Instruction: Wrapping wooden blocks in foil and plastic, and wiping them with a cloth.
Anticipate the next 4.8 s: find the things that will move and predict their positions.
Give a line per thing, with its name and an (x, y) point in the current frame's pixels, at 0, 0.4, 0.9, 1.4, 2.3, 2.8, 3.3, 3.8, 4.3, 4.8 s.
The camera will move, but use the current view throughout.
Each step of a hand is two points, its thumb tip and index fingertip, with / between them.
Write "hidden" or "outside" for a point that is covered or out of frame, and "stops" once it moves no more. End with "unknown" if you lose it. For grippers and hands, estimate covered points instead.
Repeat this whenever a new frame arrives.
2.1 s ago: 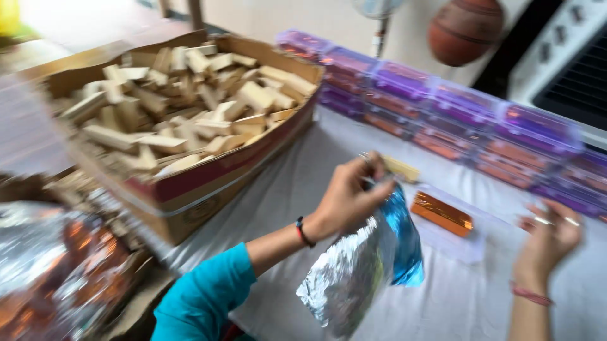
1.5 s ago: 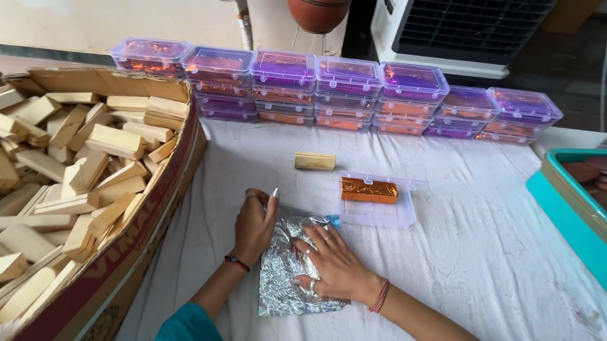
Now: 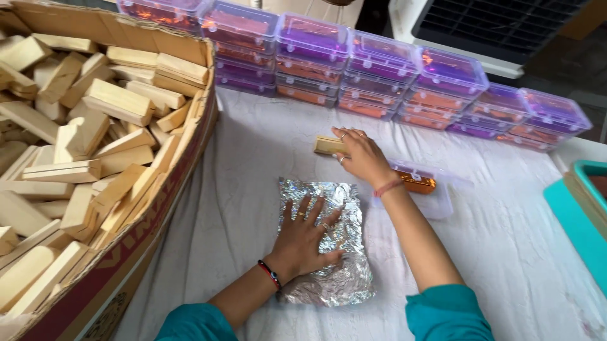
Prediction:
blue and silver foil sheet: (324, 242) (325, 243) (333, 252) (331, 258) (338, 277) (336, 272) (338, 271) (343, 269) (340, 276) (344, 278)
pale wooden block: (334, 147) (333, 146) (331, 197) (347, 211) (337, 230) (337, 223) (337, 227) (337, 226) (338, 229) (339, 234)
left hand: (343, 254)/(338, 209) (344, 254)/(338, 209) (352, 266)/(342, 221) (362, 295)/(348, 246) (321, 235)/(324, 211) (316, 233)/(320, 207) (317, 238)/(322, 214) (317, 239)/(322, 217) (320, 234)/(311, 184) (321, 230)/(324, 217)
right hand: (337, 155)/(334, 130) (337, 156)/(333, 139) (334, 211)/(334, 189) (346, 221)/(345, 199) (342, 241)/(331, 216) (346, 234)/(340, 210) (352, 210)/(345, 196) (347, 212)/(344, 208) (348, 240)/(349, 222) (352, 236)/(351, 221)

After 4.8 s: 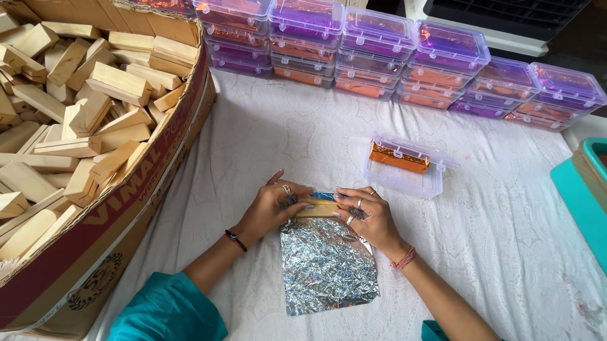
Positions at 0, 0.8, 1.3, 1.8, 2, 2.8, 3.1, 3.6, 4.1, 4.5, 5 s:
blue and silver foil sheet: (328, 253) (314, 246) (318, 242) (312, 236) (311, 235) (319, 215) (321, 222) (319, 188) (333, 184) (324, 181) (324, 182)
left hand: (307, 207)/(310, 194) (307, 206)/(312, 187) (311, 208)/(312, 190) (332, 318)/(348, 274) (328, 307)/(351, 276) (277, 243)/(291, 206) (284, 227)/(307, 212) (303, 197)/(302, 197) (310, 195)/(302, 196) stops
right hand: (338, 213)/(337, 199) (336, 218)/(334, 197) (338, 212)/(335, 196) (338, 212)/(337, 197) (337, 213)/(337, 200) (340, 215)/(337, 199) (340, 214)/(337, 200) (349, 240)/(337, 201) (338, 202)/(342, 199) stops

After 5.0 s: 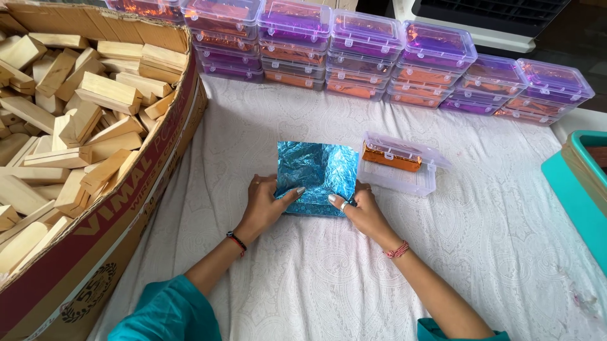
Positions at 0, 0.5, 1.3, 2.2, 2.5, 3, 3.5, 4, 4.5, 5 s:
blue and silver foil sheet: (316, 180) (317, 190) (319, 196) (319, 196) (319, 200) (321, 203) (319, 203) (319, 205) (317, 207) (316, 212)
left hand: (303, 191)/(294, 197) (303, 201)/(301, 197) (296, 197)/(296, 190) (295, 195)/(296, 196) (303, 202)/(299, 195) (303, 204)/(304, 189) (305, 207)/(311, 198) (297, 196)/(300, 191) (297, 195)/(305, 192) (275, 178)/(279, 163)
right hand: (331, 199)/(335, 199) (335, 206)/(334, 200) (341, 203)/(337, 199) (338, 204)/(336, 195) (337, 207)/(334, 199) (338, 203)/(337, 203) (341, 204)/(335, 197) (344, 202)/(335, 195) (343, 204)/(333, 200) (334, 226)/(333, 205)

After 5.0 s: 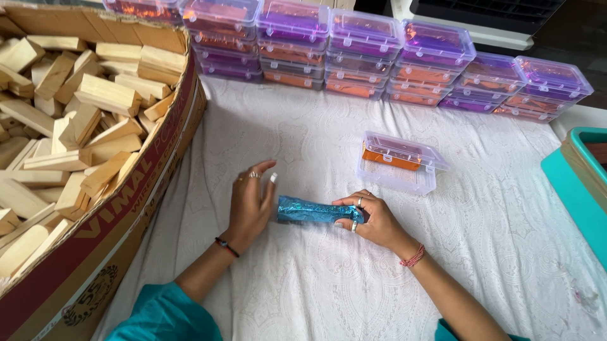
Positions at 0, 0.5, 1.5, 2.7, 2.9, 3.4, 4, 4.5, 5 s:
blue and silver foil sheet: (318, 212) (332, 211) (333, 216) (320, 212) (324, 206) (390, 171) (402, 164) (403, 161) (413, 175)
clear plastic box with orange foil-wrapped block: (398, 163) (398, 163) (398, 163) (398, 163) (398, 163) (398, 163) (398, 163) (408, 159) (417, 166)
left hand: (276, 179)/(280, 164) (316, 227)/(324, 201) (315, 230)/(323, 205) (298, 225)/(310, 198) (299, 212)/(304, 188) (361, 167)/(357, 152) (383, 160)/(370, 146) (388, 157)/(371, 146) (398, 171)/(386, 160)
right hand: (336, 226)/(334, 206) (354, 208)/(352, 201) (366, 216)/(359, 209) (343, 227)/(339, 203) (347, 219)/(346, 197) (414, 183)/(416, 169) (427, 173)/(429, 163) (428, 169)/(429, 157) (438, 169)/(436, 165)

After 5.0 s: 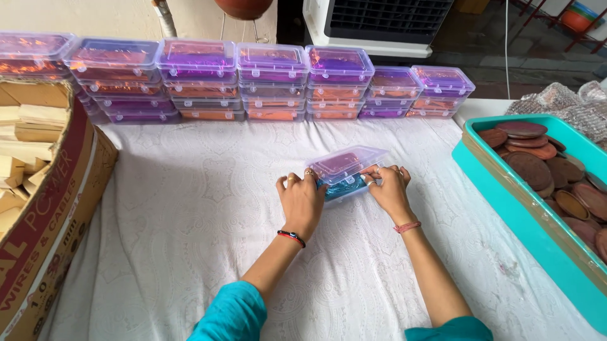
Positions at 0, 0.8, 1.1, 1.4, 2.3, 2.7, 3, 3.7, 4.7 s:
blue and silver foil sheet: (341, 187) (346, 181) (345, 180) (337, 188) (274, 216) stops
clear plastic box with orange foil-wrapped block: (345, 176) (345, 173) (345, 173) (335, 182) (275, 208) stops
left hand: (325, 186)/(313, 177) (333, 204)/(317, 186) (331, 205)/(321, 189) (302, 205)/(306, 198) (244, 240)/(246, 214) (244, 240)/(246, 214) (243, 239)/(245, 213) (243, 240)/(245, 210) (246, 249)/(242, 211)
right hand: (363, 177)/(361, 172) (373, 173)/(374, 169) (374, 176)/(377, 176) (371, 170)/(365, 162) (303, 241)/(297, 214) (302, 242)/(302, 214) (302, 241)/(302, 214) (301, 240)/(302, 213) (298, 236)/(298, 212)

